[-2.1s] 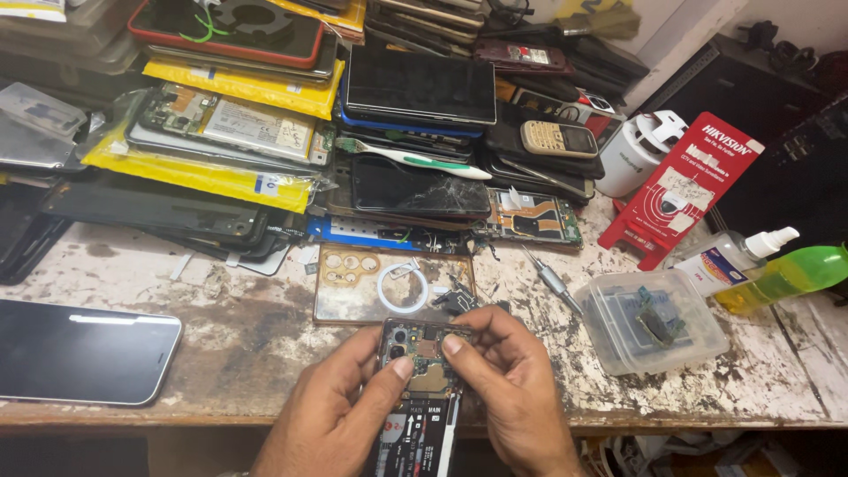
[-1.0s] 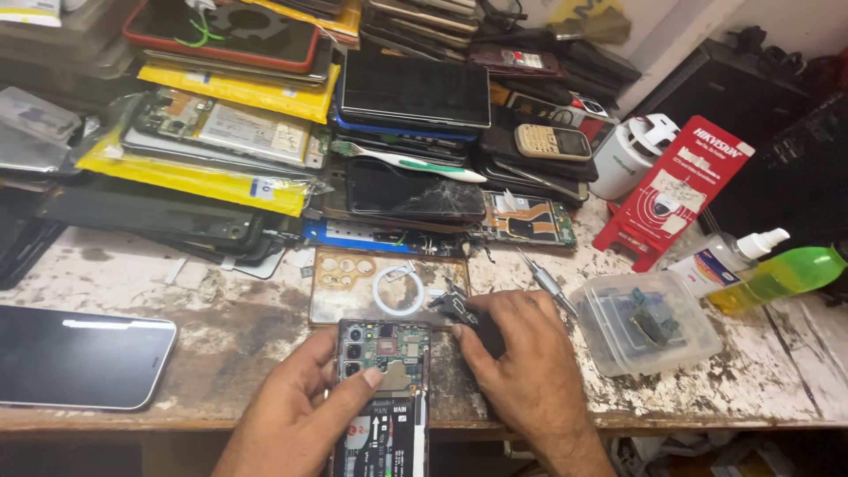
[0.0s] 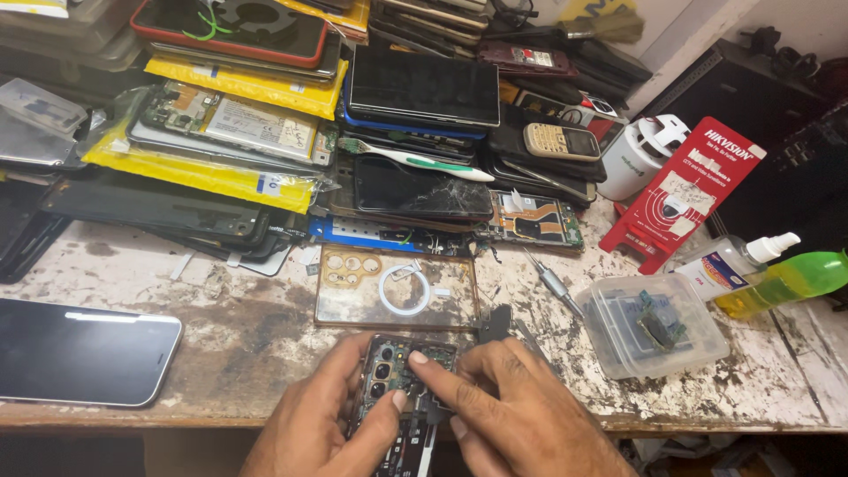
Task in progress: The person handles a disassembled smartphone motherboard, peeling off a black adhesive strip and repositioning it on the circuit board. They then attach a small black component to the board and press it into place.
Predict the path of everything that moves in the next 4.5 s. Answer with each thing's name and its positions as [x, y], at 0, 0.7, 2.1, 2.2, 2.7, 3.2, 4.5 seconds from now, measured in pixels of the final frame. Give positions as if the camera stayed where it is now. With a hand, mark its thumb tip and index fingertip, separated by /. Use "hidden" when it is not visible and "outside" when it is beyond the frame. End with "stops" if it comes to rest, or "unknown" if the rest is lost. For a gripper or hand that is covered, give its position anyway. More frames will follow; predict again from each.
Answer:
disassembled smartphone: [400, 421] [398, 425] [403, 430] [404, 431] [403, 438] [403, 445] [400, 455]
small black cover with antenna traces: [463, 347] [441, 406] [422, 377] [419, 381] [412, 389] [413, 398] [407, 405]
left hand: [393, 400]/[392, 341] [389, 402]/[394, 342] [376, 374]/[391, 344] [377, 374]/[386, 344] [381, 383]/[386, 355] [382, 390]/[382, 366] [370, 401]/[374, 384]
right hand: [462, 422]/[418, 364] [468, 415]/[472, 381] [429, 398]/[442, 383] [431, 403]/[440, 384] [430, 410]/[428, 388] [417, 415]/[428, 408] [426, 423]/[438, 398]

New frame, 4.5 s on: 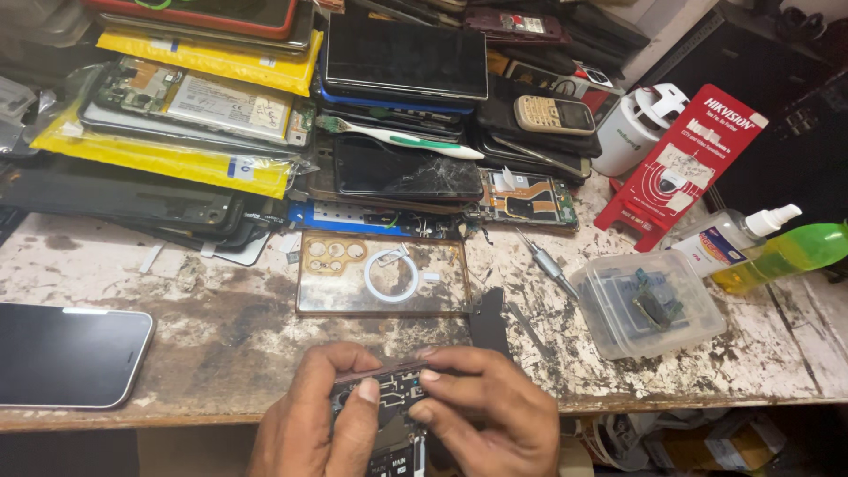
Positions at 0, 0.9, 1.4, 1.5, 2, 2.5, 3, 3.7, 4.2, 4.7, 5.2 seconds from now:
disassembled smartphone: [392, 440] [397, 466] [396, 465] [396, 463] [396, 466] [401, 464] [411, 459] [413, 442] [404, 434] [401, 406] [379, 393]
small black cover with antenna traces: [398, 391] [406, 424] [410, 417] [408, 416] [404, 420] [413, 416] [423, 415] [422, 389] [420, 377] [420, 342] [396, 317]
left hand: [361, 387]/[365, 369] [371, 411]/[372, 394] [379, 410]/[371, 393] [381, 408]/[371, 394] [379, 411]/[369, 400] [392, 402]/[381, 388] [406, 402]/[397, 384] [386, 374]/[405, 359] [413, 387]/[395, 351] [398, 384]/[389, 328] [369, 393]/[362, 323]
right hand: [418, 408]/[429, 383] [440, 417]/[432, 402] [438, 418]/[434, 405] [432, 413]/[430, 401] [429, 416]/[427, 403] [434, 399]/[435, 396] [436, 401]/[438, 392] [452, 380]/[452, 371] [459, 373]/[446, 365] [457, 341]/[449, 348] [468, 327]/[454, 303]

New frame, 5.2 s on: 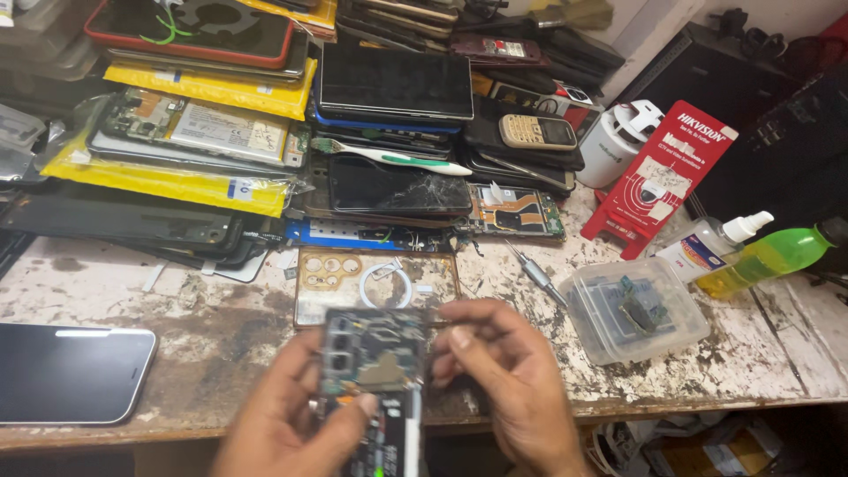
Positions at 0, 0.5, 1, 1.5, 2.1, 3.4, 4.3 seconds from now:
disassembled smartphone: [374, 404] [300, 366] [300, 362] [345, 363] [316, 330] [233, 342] [312, 389]
small black cover with antenna traces: [390, 330] [296, 274] [299, 275] [344, 276] [306, 218] [233, 235] [310, 305]
black adhesive sheet with metal plate: [482, 339] [482, 339] [482, 339] [476, 341] [517, 328] [370, 418] [475, 421]
left hand: [364, 405]/[356, 336] [281, 350]/[267, 295] [283, 341]/[280, 290] [334, 345]/[317, 283] [287, 293]/[291, 241] [211, 331]/[238, 270] [287, 383]/[289, 316]
right hand: [458, 337]/[444, 314] [489, 302]/[488, 290] [508, 338]/[516, 309] [469, 355]/[486, 289] [525, 316]/[532, 309] [365, 424]/[366, 407] [482, 406]/[471, 378]

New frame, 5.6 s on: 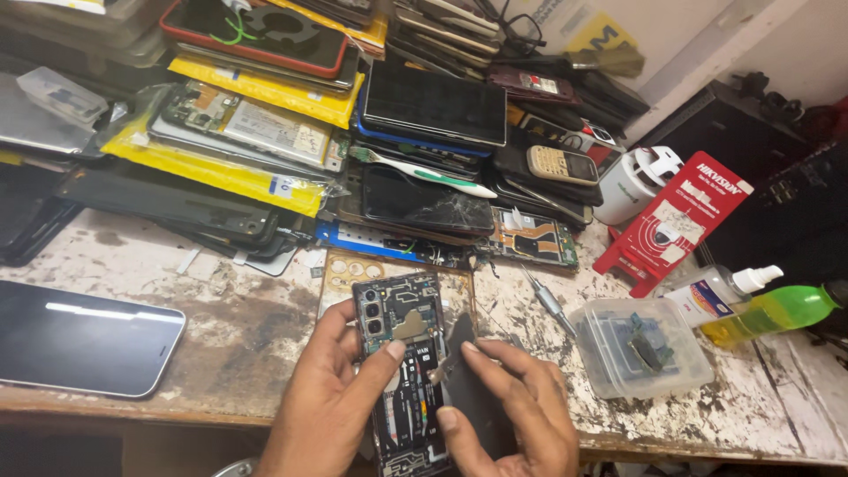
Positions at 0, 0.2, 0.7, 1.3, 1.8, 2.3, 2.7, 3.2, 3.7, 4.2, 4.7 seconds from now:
disassembled smartphone: [405, 375] [408, 384] [410, 371] [415, 372] [403, 382] [400, 388] [380, 396] [386, 396] [392, 407] stops
small black cover with antenna traces: [409, 294] [417, 299] [409, 292] [410, 298] [404, 303] [407, 309] [383, 316] [392, 323] [405, 339] [401, 334] [400, 331]
black adhesive sheet with metal plate: [474, 391] [482, 393] [474, 398] [432, 390] [422, 395] [470, 384] [489, 317] [449, 305] [443, 288] stops
left hand: [395, 348]/[387, 305] [400, 346]/[390, 306] [384, 339]/[391, 311] [367, 338]/[370, 294] [401, 323]/[407, 308] [405, 329]/[412, 312] [383, 335]/[389, 317] [389, 347]/[397, 323] [403, 359]/[411, 340] [402, 351]/[410, 335] [402, 346]/[406, 333]
right hand: [446, 408]/[472, 350] [458, 410]/[482, 354] [445, 418]/[471, 359] [407, 408]/[439, 338] [403, 426]/[434, 353] [457, 394]/[491, 343] [463, 322]/[484, 298] [452, 312]/[450, 293] [440, 342]/[439, 336] [431, 334]/[424, 339] [427, 334]/[423, 337]

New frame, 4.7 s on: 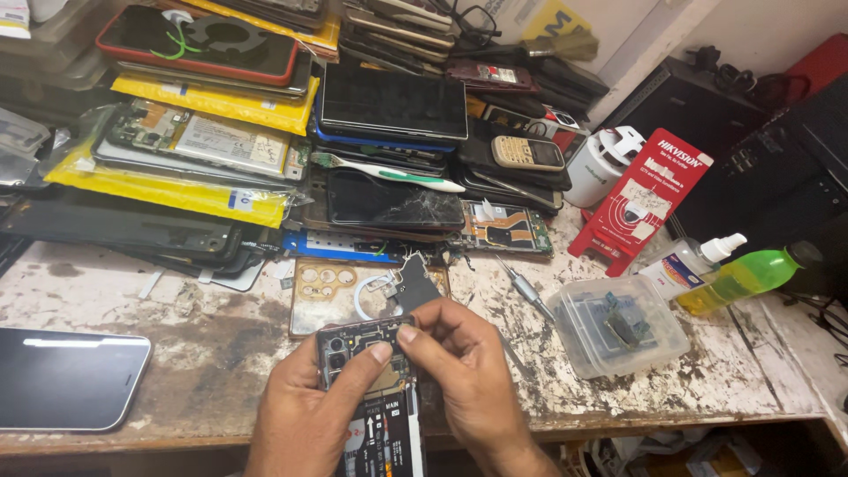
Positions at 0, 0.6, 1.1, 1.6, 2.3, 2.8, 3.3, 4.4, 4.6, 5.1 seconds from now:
disassembled smartphone: [374, 408] [329, 367] [336, 364] [352, 357] [359, 355] [362, 354] [362, 354] [362, 354] [361, 356] [362, 362]
small black cover with antenna traces: [378, 334] [287, 282] [291, 283] [314, 280] [334, 282] stops
black adhesive sheet with metal plate: [416, 285] [426, 299] [423, 286] [437, 283] [356, 356] [361, 354] stops
left hand: [380, 348]/[385, 335] [276, 305]/[298, 288] [282, 311]/[301, 290] [282, 303]/[311, 292] [300, 309]/[327, 295] [303, 312]/[330, 295] [303, 311]/[330, 295] [309, 311]/[337, 300] [308, 313]/[339, 300] [335, 339]/[343, 301]
right hand: [405, 333]/[402, 337] [405, 316]/[436, 276] [387, 305]/[428, 251] [413, 291]/[434, 256] [323, 370]/[351, 306] [330, 369]/[354, 307] [332, 369]/[356, 307] [330, 371]/[352, 307] [330, 369]/[352, 305] [334, 376]/[353, 309]

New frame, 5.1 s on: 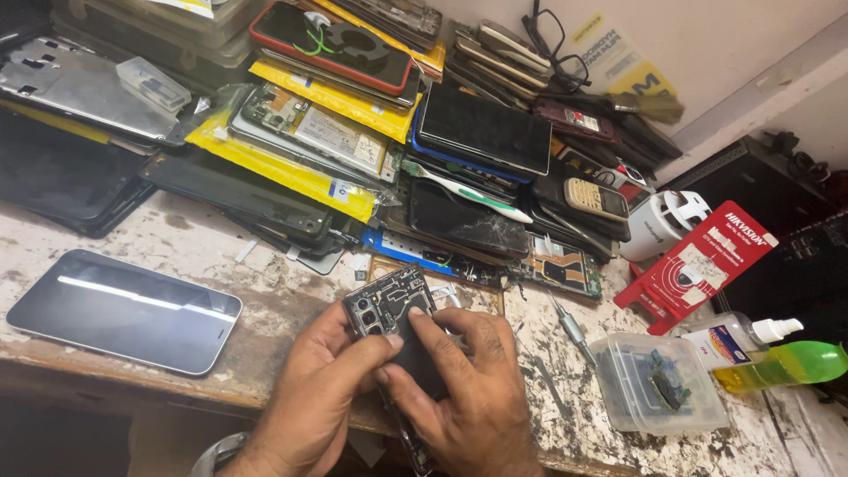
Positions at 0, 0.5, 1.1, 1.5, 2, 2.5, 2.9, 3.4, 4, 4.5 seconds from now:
disassembled smartphone: [409, 366] [413, 381] [420, 407] [426, 405] [424, 407] [424, 411] [422, 413] [434, 392] [437, 402] [434, 403]
small black cover with antenna traces: [400, 288] [409, 301] [437, 328] [462, 328] [463, 334] [463, 336] [463, 339] [489, 333] [490, 369] [482, 372]
black adhesive sheet with metal plate: [419, 362] [418, 386] [426, 416] [427, 415] [425, 418] [425, 422] [422, 422] [433, 401] [439, 415] [434, 416]
left hand: [390, 338]/[400, 304] [395, 357]/[408, 316] [410, 386]/[428, 336] [415, 393]/[427, 360] [414, 382]/[432, 373] [416, 394]/[429, 369] [413, 388]/[430, 374] [414, 419]/[408, 365] [403, 429]/[399, 404] [404, 410]/[389, 391]
right hand: [384, 374]/[415, 313] [433, 350]/[429, 321] [451, 364]/[456, 337] [469, 364]/[469, 340] [467, 371]/[472, 343] [467, 373]/[471, 348] [467, 379]/[477, 350] [483, 371]/[503, 347] [481, 397]/[510, 378] [473, 399]/[502, 383]

